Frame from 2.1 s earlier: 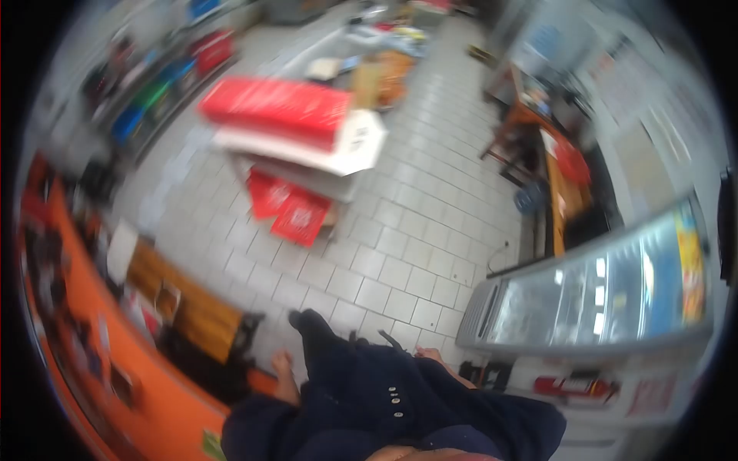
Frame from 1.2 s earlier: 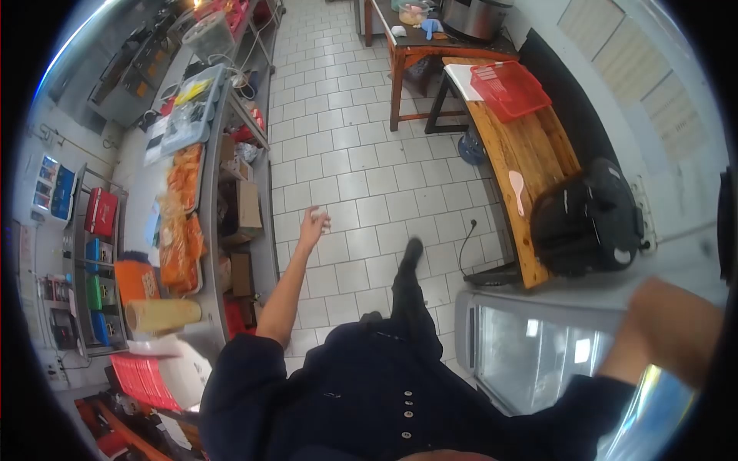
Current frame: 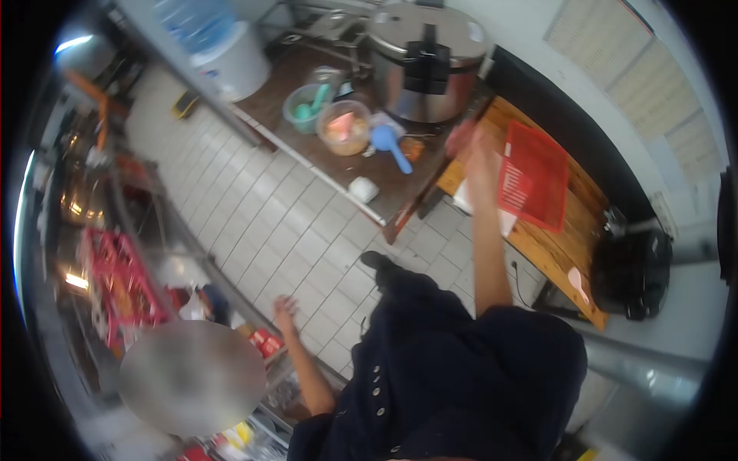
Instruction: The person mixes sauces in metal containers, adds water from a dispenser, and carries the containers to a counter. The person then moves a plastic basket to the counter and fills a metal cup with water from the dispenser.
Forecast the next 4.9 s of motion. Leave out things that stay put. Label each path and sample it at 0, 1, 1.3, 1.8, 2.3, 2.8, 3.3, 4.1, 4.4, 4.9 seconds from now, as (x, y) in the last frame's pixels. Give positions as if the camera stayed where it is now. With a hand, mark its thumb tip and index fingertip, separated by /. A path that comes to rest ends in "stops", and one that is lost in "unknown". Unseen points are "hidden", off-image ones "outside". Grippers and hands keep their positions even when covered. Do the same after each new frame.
red plastic basket: (534, 176) outside (261, 313) (482, 460) outside outside stops
left hand: (281, 299)/(282, 294) (362, 355)/(364, 351) (431, 406)/(429, 398) (498, 455)/(496, 442) outside outside outside outside outside outside
right hand: (535, 145)/(532, 141) (507, 96)/(508, 79) (354, 299)/(346, 294) (469, 459)/(469, 455) outside outside outside outside outside outside

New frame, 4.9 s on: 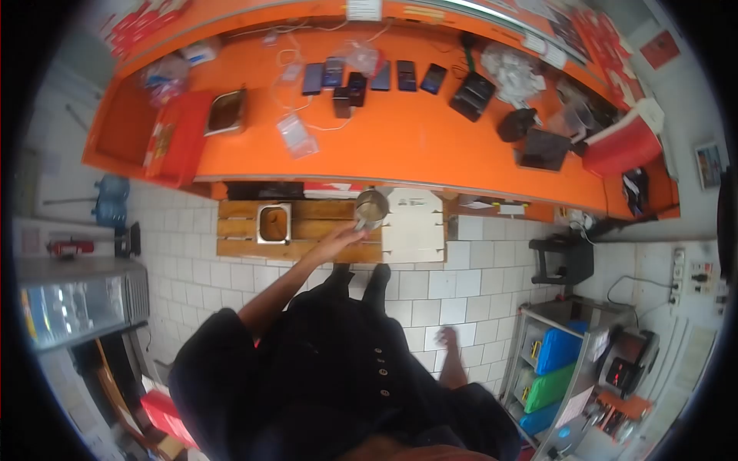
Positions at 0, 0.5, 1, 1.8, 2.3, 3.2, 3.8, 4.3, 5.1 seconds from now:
metal cup with handle: (370, 207) (227, 261) (154, 267) (146, 248) (122, 289) (145, 411) outside outside outside
left hand: (363, 233)/(369, 230) (222, 278)/(232, 276) (146, 274)/(147, 273) (121, 317)/(127, 316) (102, 364)/(104, 363) (165, 410)/(168, 406) outside outside outside
right hand: (442, 324)/(436, 325) (240, 269)/(244, 273) (151, 262)/(154, 271) (140, 259)/(143, 253) (118, 298)/(121, 297) (145, 416)/(145, 412) outside outside outside

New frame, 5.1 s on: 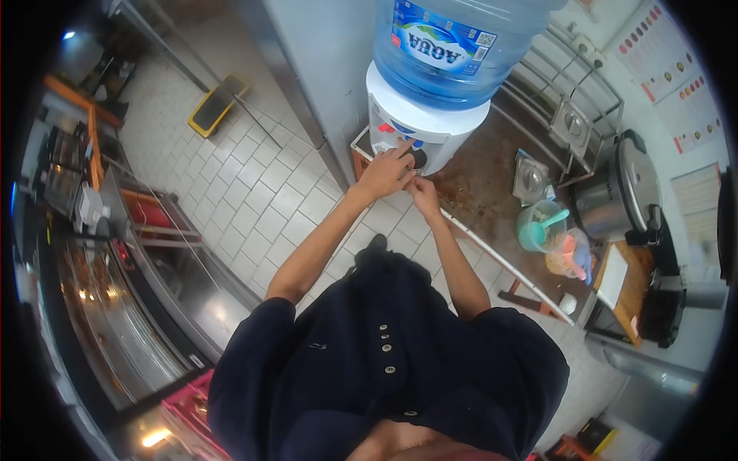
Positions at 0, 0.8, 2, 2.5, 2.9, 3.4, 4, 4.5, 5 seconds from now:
metal cup with handle: (416, 160) (383, 138) (377, 135) (369, 141) (363, 140) (362, 149) (369, 147) (349, 153) (328, 217)
left hand: (413, 175)/(407, 168) (365, 150)/(363, 147) (356, 145)/(357, 141) (321, 155)/(324, 148) (321, 151)/(323, 146) (323, 155)/(325, 151) (294, 183)/(291, 187) (277, 258)/(276, 262) (252, 225)/(253, 229)
right hand: (406, 182)/(403, 187) (374, 155)/(374, 165) (371, 157)/(374, 154) (365, 162)/(369, 162) (362, 160)/(365, 163) (361, 169)/(364, 171) (365, 169)/(369, 171) (349, 176)/(354, 176) (331, 233)/(334, 235)

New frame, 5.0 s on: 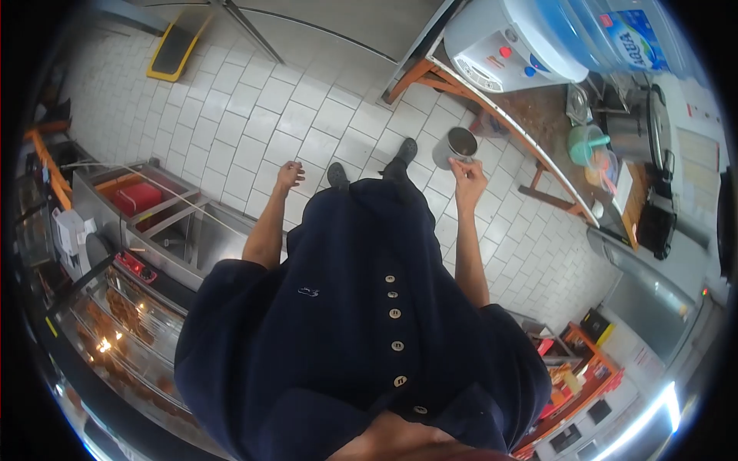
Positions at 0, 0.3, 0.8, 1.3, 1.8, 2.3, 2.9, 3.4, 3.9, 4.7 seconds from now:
metal cup with handle: (455, 148) (452, 213) (493, 157) (502, 230) (498, 194) (505, 97) (510, 86) stops
left hand: (301, 162)/(301, 166) (297, 165)/(298, 169) (295, 214)/(295, 217) (304, 184)/(304, 187) (320, 165)/(320, 166) (504, 112)/(504, 104) (524, 95)/(524, 91) (518, 104)/(515, 101) (516, 107)/(511, 104) (521, 109)/(515, 107)
right hand: (450, 163)/(455, 165) (453, 211)/(455, 215) (479, 145)/(481, 145) (492, 209)/(493, 209) (495, 197)/(496, 195) (503, 115)/(506, 113) (506, 99)/(508, 98) (515, 113)/(521, 112) unknown

